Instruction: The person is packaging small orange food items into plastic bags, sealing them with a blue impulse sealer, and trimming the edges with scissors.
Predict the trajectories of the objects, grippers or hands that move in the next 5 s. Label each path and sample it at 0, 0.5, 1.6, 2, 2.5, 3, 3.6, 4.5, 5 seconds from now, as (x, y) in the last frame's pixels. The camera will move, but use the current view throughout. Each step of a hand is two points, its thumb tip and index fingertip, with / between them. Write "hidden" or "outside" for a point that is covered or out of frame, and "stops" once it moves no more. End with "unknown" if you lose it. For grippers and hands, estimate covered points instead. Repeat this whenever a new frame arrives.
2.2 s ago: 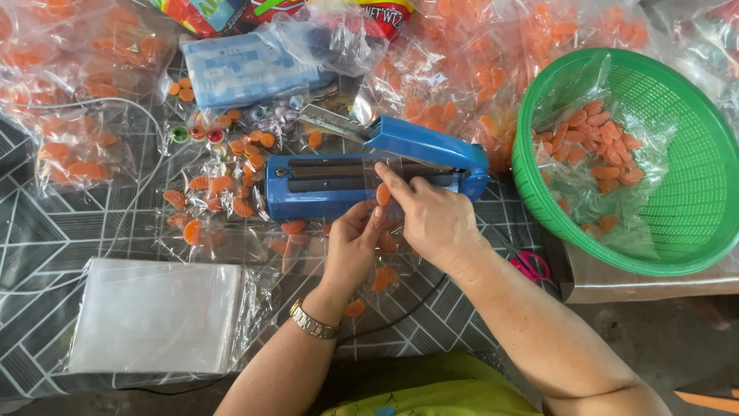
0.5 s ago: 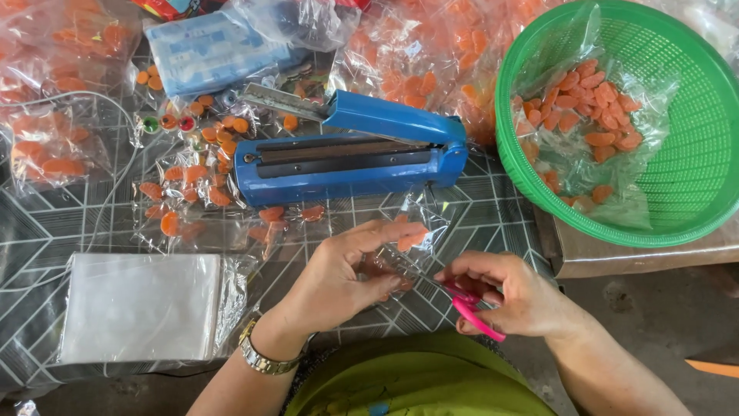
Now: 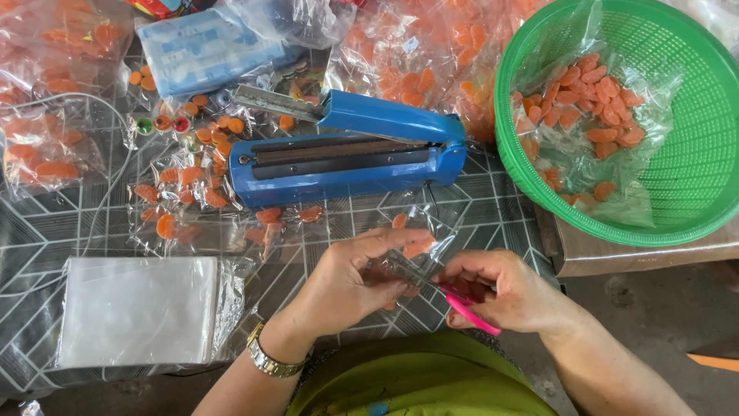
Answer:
pink-handled scissors: (448, 294) (439, 288) (433, 230) (445, 296) (436, 294) (431, 293) (460, 275) (432, 302) (428, 299)
clear packet with orange candy: (417, 245) (415, 244) (402, 223) (382, 237) (402, 251) (412, 261) (399, 255) stops
clear packet with orange candy: hidden hidden hidden hidden hidden hidden (322, 235) (350, 239) (372, 248)
left hand: (405, 285)/(427, 236) (404, 282)/(426, 237) (398, 273)/(402, 230) (374, 279)/(391, 217) (398, 294)/(415, 235) (398, 296)/(421, 246) (351, 253)/(354, 247) (337, 234)/(337, 208) (359, 268)/(371, 209)
right hand: (447, 323)/(437, 294) (435, 310)/(432, 292) (393, 250)/(419, 199) (434, 339)/(423, 283) (428, 336)/(420, 304) (409, 331)/(423, 308) (433, 302)/(437, 268) (427, 310)/(404, 299) (421, 336)/(403, 301)

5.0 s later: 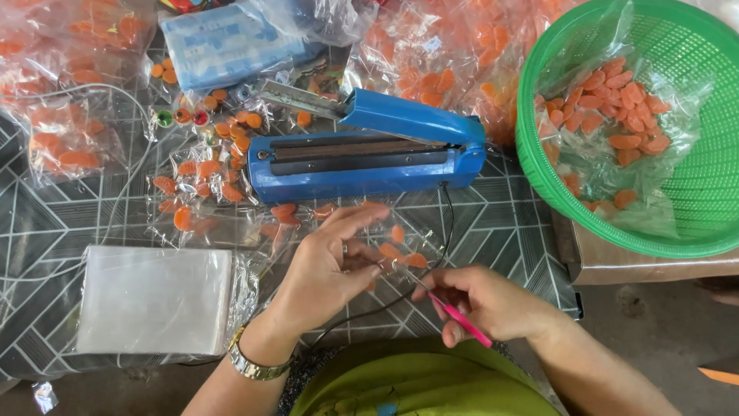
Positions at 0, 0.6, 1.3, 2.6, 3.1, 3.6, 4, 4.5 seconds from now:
pink-handled scissors: (442, 304) (454, 307) (452, 304) (437, 290) (455, 278) (459, 287) (463, 291) (452, 287)
clear packet with orange candy: (389, 251) (405, 245) (407, 249) (399, 236) (385, 238) (410, 249) (412, 255) (413, 260)
left hand: (375, 270)/(389, 211) (389, 272)/(399, 229) (393, 292)/(416, 236) (387, 270)/(399, 213) (385, 235)/(382, 203) (403, 273)/(408, 223) (406, 283)/(409, 225) (405, 289)/(409, 222)
right hand: (434, 340)/(416, 304) (452, 355)/(435, 308) (449, 351)/(433, 314) (421, 326)/(413, 297) (462, 317)/(433, 291) (466, 334)/(446, 314) (451, 345)/(450, 320) (435, 333)/(435, 307)

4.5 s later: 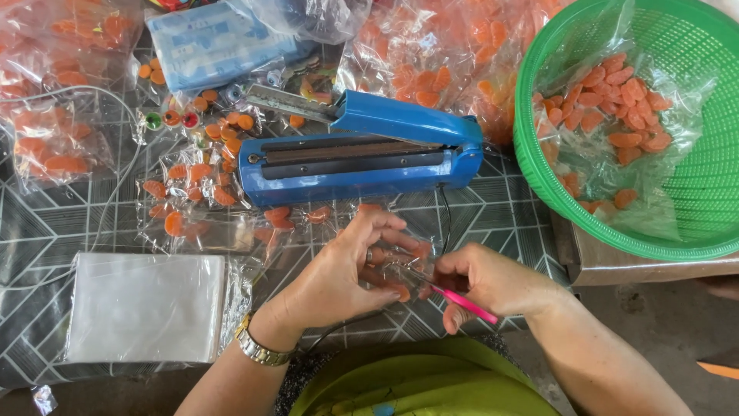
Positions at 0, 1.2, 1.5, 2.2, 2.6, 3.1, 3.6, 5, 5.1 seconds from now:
pink-handled scissors: (448, 295) (490, 238) (483, 241) (510, 257) stops
small clear plastic bag: (225, 233) (225, 233) (225, 233) (202, 218) (358, 241) (392, 265) (394, 241) (258, 231) (304, 230)
left hand: (400, 295)/(404, 227) (390, 281)/(427, 256) (301, 263)/(318, 248) (282, 232)/(275, 241) (351, 254)/(342, 252) (391, 273)/(381, 271) (375, 244)/(384, 238) (247, 245)/(241, 260) (291, 239)/(292, 251)
right hand: (431, 340)/(432, 313) (498, 249)/(503, 228) (489, 259)/(492, 239) (435, 275)/(435, 254) (376, 226)/(373, 224) (403, 260)/(411, 273) (436, 240)/(429, 239) (409, 273)/(402, 259) (512, 228)/(508, 209)

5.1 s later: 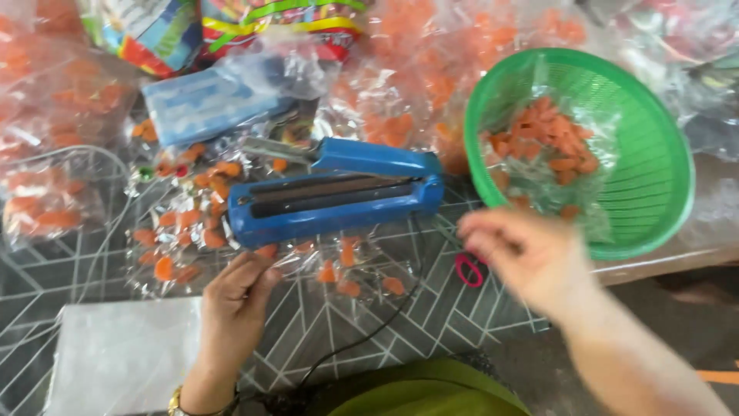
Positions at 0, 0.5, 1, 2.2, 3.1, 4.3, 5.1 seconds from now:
small clear plastic bag: (289, 261) (372, 245) (370, 242) (353, 274) (346, 296) (339, 198) (344, 201)
orange candy slice: hidden hidden (433, 198) hidden (355, 317) (345, 206) (346, 200)
left hand: (278, 269)/(279, 281) (366, 255)/(379, 236) (368, 260)/(369, 226) (368, 313)/(362, 281) (351, 318)/(354, 310) (341, 216)/(337, 214) (341, 209)/(340, 209)
right hand: (470, 240)/(465, 225) (516, 142)/(505, 143) (436, 201)/(427, 197) (370, 228)/(359, 240) (307, 200)/(282, 179) (310, 111)/(319, 60) (291, 148)/(295, 95)

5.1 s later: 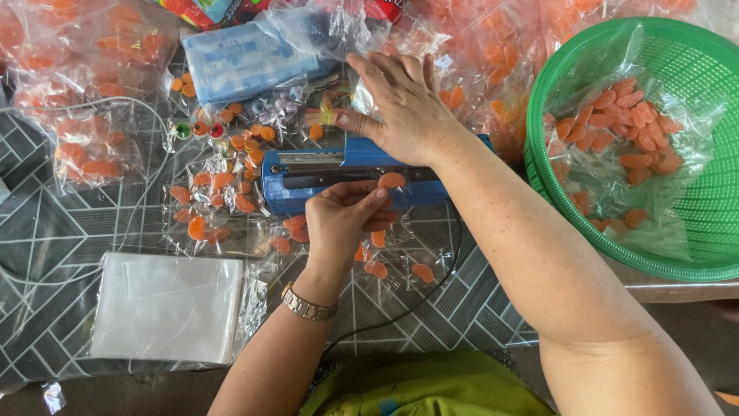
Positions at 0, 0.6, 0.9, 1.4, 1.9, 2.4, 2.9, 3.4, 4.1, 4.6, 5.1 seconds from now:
left hand: (386, 190)/(384, 189) (384, 190)/(382, 190) (394, 196)/(397, 206) (389, 191)/(396, 208) (385, 188)/(400, 206) (388, 188)/(400, 207) (378, 185)/(399, 203) (380, 186)/(402, 200) (375, 192)/(393, 201) stops
right hand: (340, 117)/(349, 58) (338, 124)/(348, 64) (337, 123)/(351, 73) (338, 122)/(352, 79) (340, 123)/(353, 77) (340, 123)/(354, 79) (340, 125)/(355, 79) (341, 125)/(359, 79) (419, 102)/(408, 84) (424, 197)/(400, 163) (434, 194)/(406, 161)

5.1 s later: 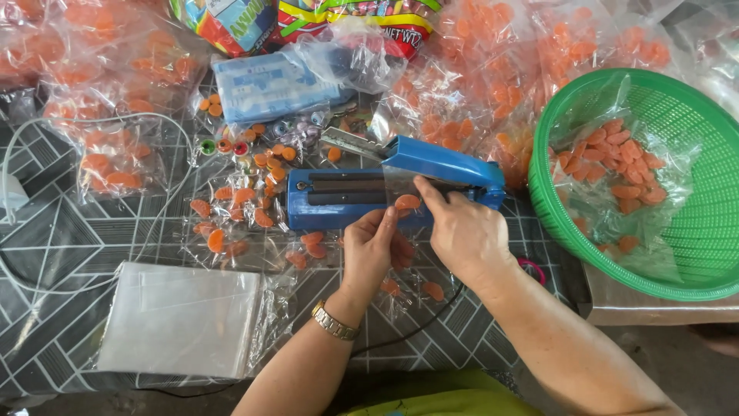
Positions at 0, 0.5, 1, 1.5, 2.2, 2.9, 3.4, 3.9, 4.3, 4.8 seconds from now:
small clear plastic bag: (403, 193) (410, 191) (407, 200) (407, 206) (406, 207) (406, 208) (406, 202) (406, 199) (405, 199) (403, 193)
left hand: (393, 208)/(408, 218) (396, 199)/(407, 214) (396, 214)/(411, 230) (395, 220)/(407, 231) (402, 219)/(407, 226) (401, 219)/(406, 226) (402, 221)/(407, 224) (401, 220)/(410, 225) stops
right hand: (446, 214)/(420, 183) (444, 227)/(431, 215) (402, 104)/(407, 70) (371, 127)/(386, 113) (370, 130)/(385, 121) (372, 134)/(385, 128) (394, 108)/(401, 101) (430, 202)/(417, 192) (436, 220)/(416, 188) (410, 216)/(385, 181)

